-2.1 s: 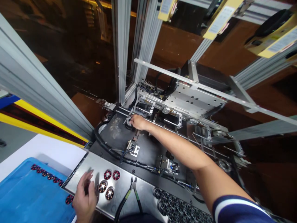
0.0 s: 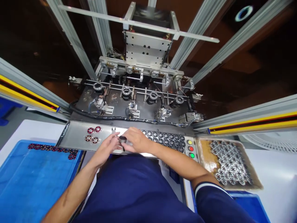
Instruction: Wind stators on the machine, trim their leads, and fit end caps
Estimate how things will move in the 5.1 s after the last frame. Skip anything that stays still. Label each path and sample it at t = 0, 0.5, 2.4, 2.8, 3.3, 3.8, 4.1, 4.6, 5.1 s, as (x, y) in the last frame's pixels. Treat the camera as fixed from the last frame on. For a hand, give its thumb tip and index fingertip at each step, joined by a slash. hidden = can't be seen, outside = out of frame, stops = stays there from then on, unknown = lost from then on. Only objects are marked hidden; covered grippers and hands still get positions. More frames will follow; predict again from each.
grey ring-shaped stator core: (122, 140) (112, 137) (126, 91) stops
grey ring-shaped stator core: hidden hidden (146, 145) (146, 145) (146, 145) (138, 146) (140, 148) (138, 157) (155, 117)
left hand: (118, 139)/(120, 134) (107, 137)/(112, 131) (120, 139)/(120, 136) (119, 142)/(120, 139) (137, 152)/(141, 148) (139, 151)/(138, 148) (137, 151)/(135, 145) (134, 161)/(138, 153) (131, 141)/(132, 135)
right hand: (122, 145)/(122, 139) (112, 142)/(110, 136) (126, 92)/(127, 93) (133, 95)/(126, 95) (140, 95)/(133, 89) (154, 148)/(150, 141) (142, 152)/(137, 144) (142, 156)/(137, 157) (157, 120)/(153, 123)

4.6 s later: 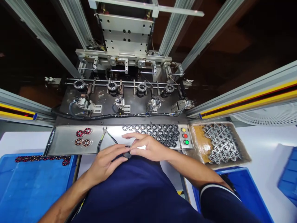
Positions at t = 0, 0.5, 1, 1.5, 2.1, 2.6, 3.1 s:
grey ring-shaped stator core: (127, 154) (141, 110) (143, 87) stops
grey ring-shaped stator core: (125, 128) (125, 128) (122, 130) (119, 130) (112, 133) (111, 132) (114, 140)
left hand: (125, 158)/(128, 150) (122, 138)/(124, 131) (125, 132)/(123, 132) (118, 133)/(118, 127) (110, 136)/(110, 130) (107, 137)/(107, 129) (113, 143)/(110, 134)
right hand: (132, 152)/(127, 155) (144, 113)/(141, 116) (144, 86)/(143, 89) unknown

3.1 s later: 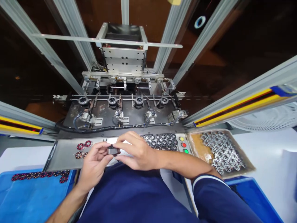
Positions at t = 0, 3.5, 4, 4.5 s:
right hand: (117, 156)/(112, 148) (151, 103)/(139, 103) (127, 102)/(115, 100) (123, 103)/(112, 102)

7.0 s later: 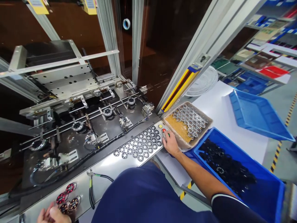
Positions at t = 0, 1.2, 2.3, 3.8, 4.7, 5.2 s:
left hand: (67, 209)/(43, 202) (58, 203)/(50, 202) (59, 203)/(51, 201) (59, 202)/(52, 200) stops

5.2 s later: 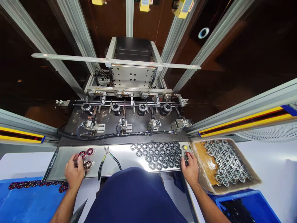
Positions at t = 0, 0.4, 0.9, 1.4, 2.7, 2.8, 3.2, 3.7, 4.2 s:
right hand: (183, 158)/(186, 152) (182, 158)/(186, 152) (182, 158)/(186, 152) (182, 158)/(186, 152) (184, 160)/(187, 153) (185, 159)/(187, 153) (186, 160)/(188, 153) (187, 161)/(187, 154) (173, 136)/(173, 128)

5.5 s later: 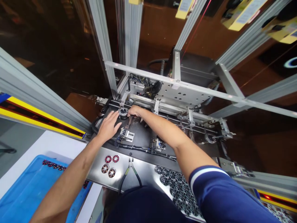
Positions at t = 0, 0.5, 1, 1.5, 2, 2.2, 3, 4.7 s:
left hand: (121, 123)/(121, 114) (123, 122)/(125, 113) (122, 123)/(124, 113) (124, 120)/(121, 110) (152, 132)/(152, 123) (152, 132)/(154, 122) (150, 133)/(154, 123) (179, 144)/(183, 132)
right hand: (125, 112)/(127, 111) (124, 109)/(127, 109) (143, 122)/(144, 120) (152, 129)/(151, 125) (153, 121)/(154, 119) (151, 118)/(152, 118) (152, 116)/(152, 116) (183, 123)/(183, 121)

